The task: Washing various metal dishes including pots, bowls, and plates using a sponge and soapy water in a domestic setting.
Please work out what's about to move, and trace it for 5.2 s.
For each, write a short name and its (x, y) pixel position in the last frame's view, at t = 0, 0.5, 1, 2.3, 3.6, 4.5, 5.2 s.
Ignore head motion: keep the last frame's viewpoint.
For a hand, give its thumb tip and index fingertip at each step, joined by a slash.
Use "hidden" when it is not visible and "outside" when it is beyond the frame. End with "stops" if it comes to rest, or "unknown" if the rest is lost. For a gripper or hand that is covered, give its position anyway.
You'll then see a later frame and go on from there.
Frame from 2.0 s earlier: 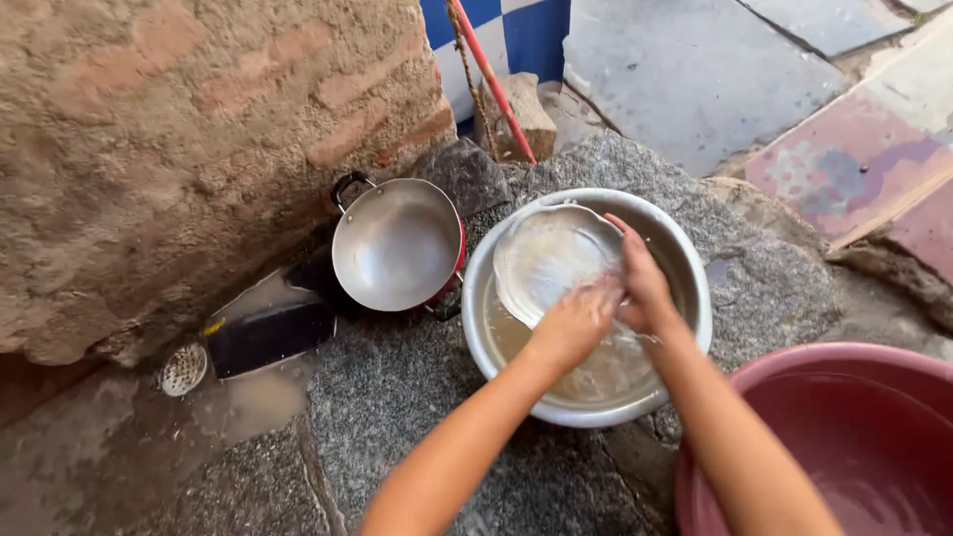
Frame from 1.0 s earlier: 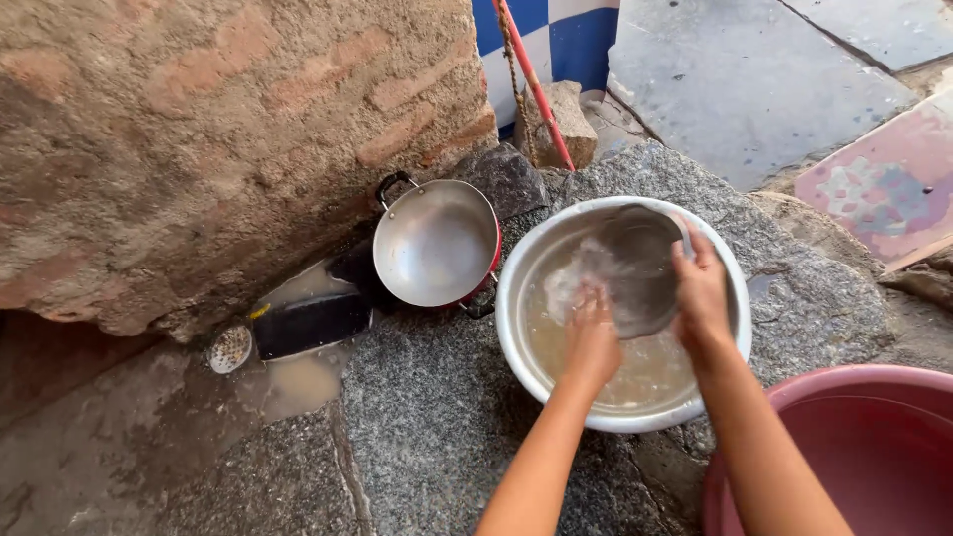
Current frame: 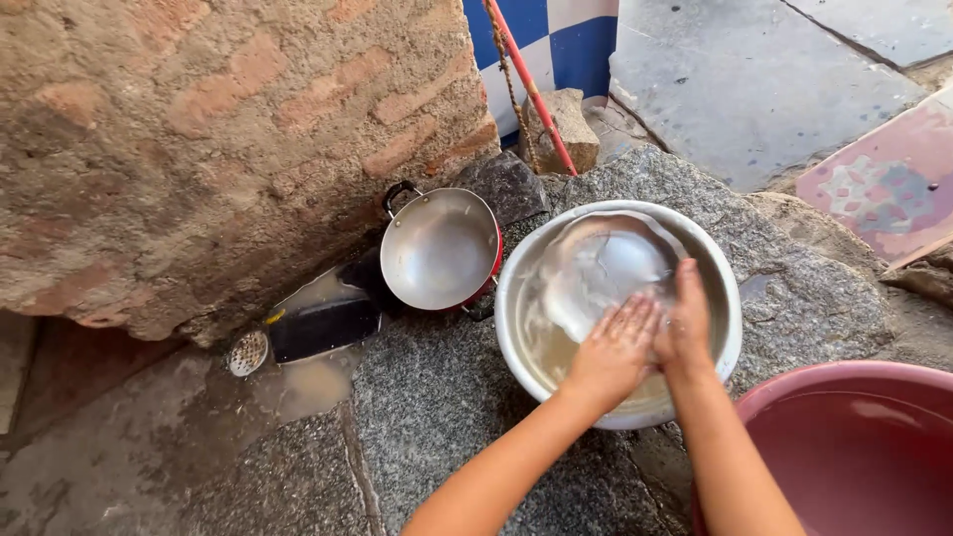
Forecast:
small scalloped steel plate: (610, 278) (584, 303) (571, 297) (543, 336) (551, 326) (875, 485) (877, 465)
left hand: (646, 348)/(624, 292) (608, 346)/(621, 313) (599, 341)/(609, 316) (514, 303)/(533, 295) (525, 300)/(534, 296) outside (907, 492)/(867, 441)
right hand: (685, 265)/(665, 255) (630, 280)/(617, 251) (620, 272)/(610, 264) (523, 267)/(520, 271) (550, 277)/(539, 287) outside/(936, 447) outside

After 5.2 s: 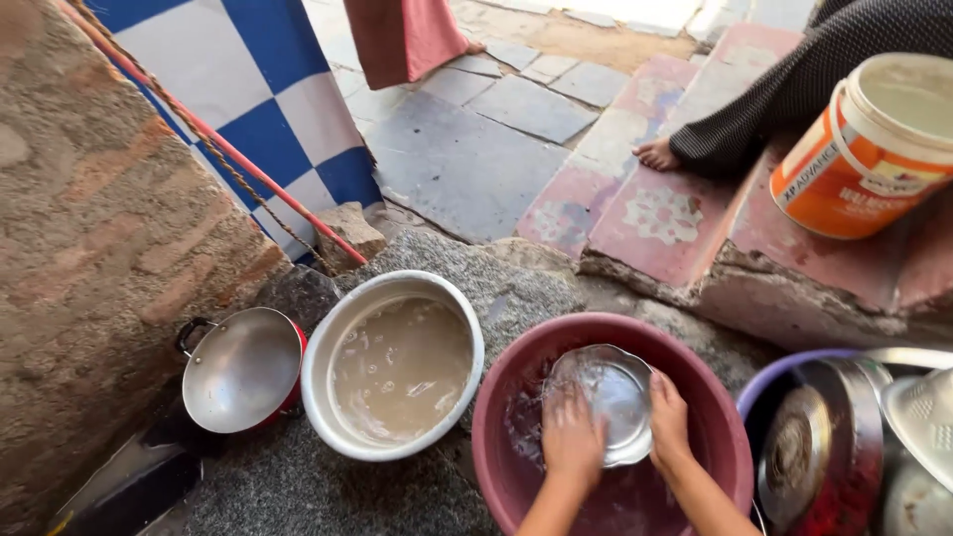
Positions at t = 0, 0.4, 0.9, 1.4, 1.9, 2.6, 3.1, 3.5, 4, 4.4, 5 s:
small scalloped steel plate: (603, 405) (584, 394) (578, 404) (554, 377) (556, 385) (570, 393) (582, 411) (590, 400) (584, 400) (557, 402) (565, 421)
left hand: (605, 416)/(582, 392) (629, 422)/(619, 382) (614, 461)/(627, 422) (600, 425)/(611, 385) (613, 438)/(615, 406) (606, 448)/(619, 404) (640, 454)/(637, 407) (620, 433)/(613, 387) (601, 475)/(593, 428) (547, 407)/(554, 398) (527, 422)/(542, 410)
right hand: (652, 378)/(639, 368) (643, 373)/(628, 364) (628, 384)/(617, 371) (616, 374)/(600, 361) (625, 366)/(607, 340) (612, 359)/(591, 334) (632, 374)/(604, 362) (652, 372)/(629, 354) (647, 371)/(624, 354) (656, 375)/(633, 372) (520, 424)/(508, 420)

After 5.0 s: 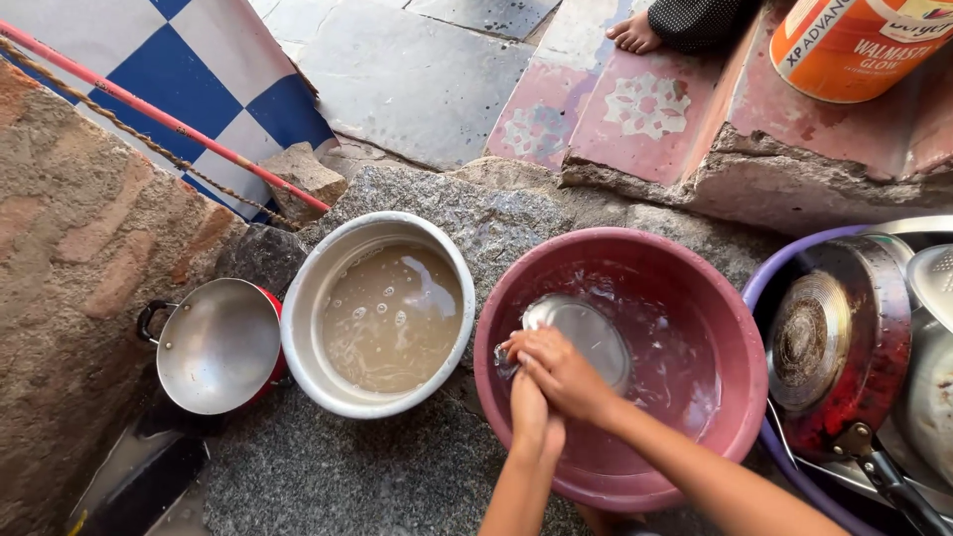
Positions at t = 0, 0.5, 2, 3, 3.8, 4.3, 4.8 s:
small scalloped steel plate: (573, 347) (616, 342) (580, 315) (523, 347) (546, 366) (557, 354) (564, 338)
left hand: (533, 353)/(547, 338) (603, 376)/(602, 356) (633, 386)/(614, 332) (591, 376)/(592, 329) (590, 410)/(600, 357) (571, 345)/(552, 329) (577, 347)/(557, 308)
right hand: (526, 357)/(513, 354) (627, 298)/(606, 311) (644, 290)/(618, 285) (582, 312)/(571, 284) (580, 320)/(565, 303) (590, 316)/(579, 294) (606, 296)/(598, 280)

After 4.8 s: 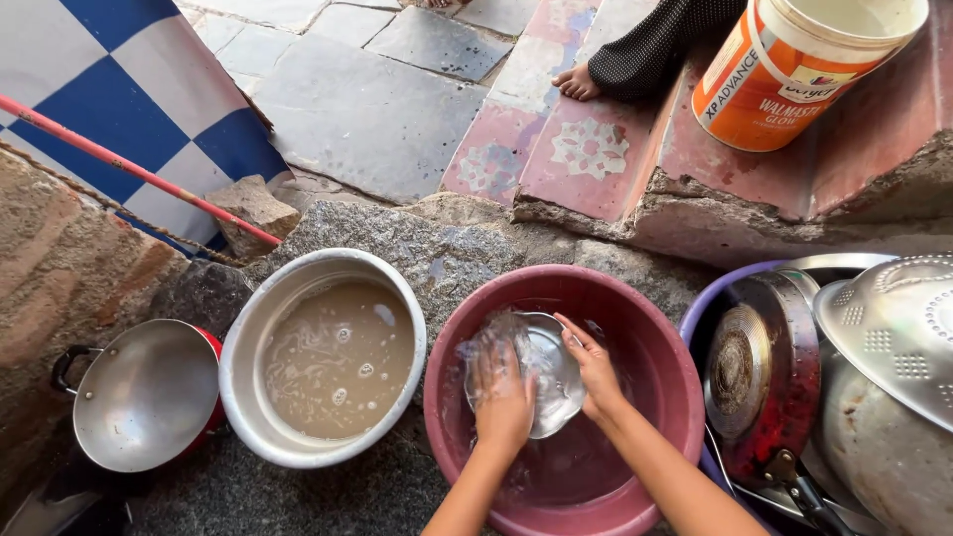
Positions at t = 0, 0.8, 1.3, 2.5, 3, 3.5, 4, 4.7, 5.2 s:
small scalloped steel plate: (527, 374) (515, 361) (518, 377) (500, 387) (536, 364) (515, 396) (530, 387) (528, 375) (513, 371)
left hand: (539, 383)/(519, 344) (565, 413)/(577, 370) (575, 415)/(572, 372) (563, 416)/(562, 367) (579, 422)/(589, 377) (573, 425)/(572, 379) (587, 434)/(592, 388) (555, 425)/(573, 382) (469, 355)/(483, 345)
right hand: (566, 332)/(557, 315) (565, 341)/(555, 334) (563, 342)/(554, 337) (556, 354)/(542, 330) (584, 335)/(567, 324) (564, 353)/(544, 332) (573, 347)/(555, 325) (576, 338)/(548, 342) (563, 318)/(540, 329)

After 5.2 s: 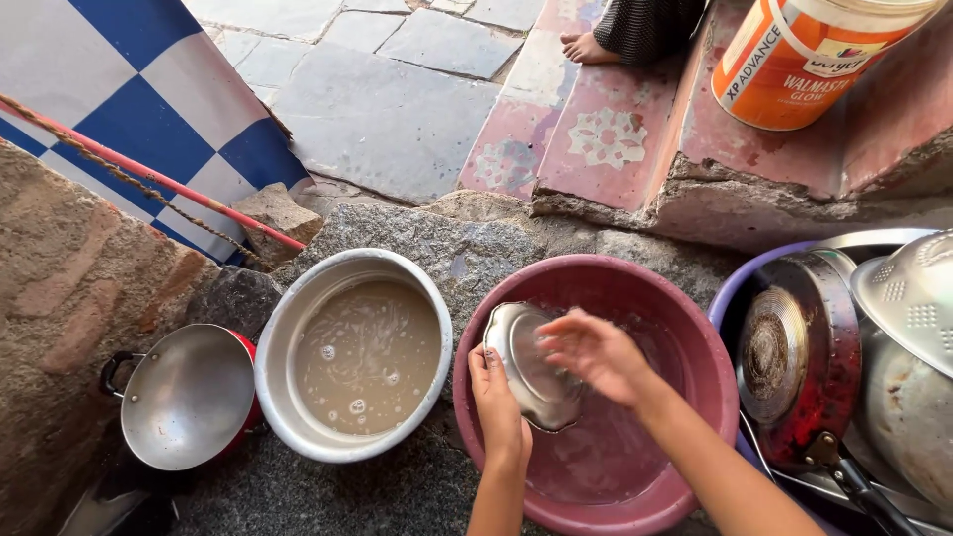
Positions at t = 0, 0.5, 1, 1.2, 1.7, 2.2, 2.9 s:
small scalloped steel plate: (533, 366) (551, 374) (556, 374) (561, 371) (585, 366) (571, 342) (565, 359)
left hand: (489, 351)/(503, 341) (540, 369)/(550, 358) (539, 424)/(558, 405) (521, 398)/(534, 376) (554, 346)/(566, 334) (499, 316)/(515, 319) (599, 351)/(572, 314)
right hand: (583, 312)/(559, 324) (573, 381)/(560, 341) (581, 415)/(571, 409) (578, 423)/(562, 404) (620, 353)/(611, 347) (636, 340)/(621, 333) (610, 322)/(592, 319)

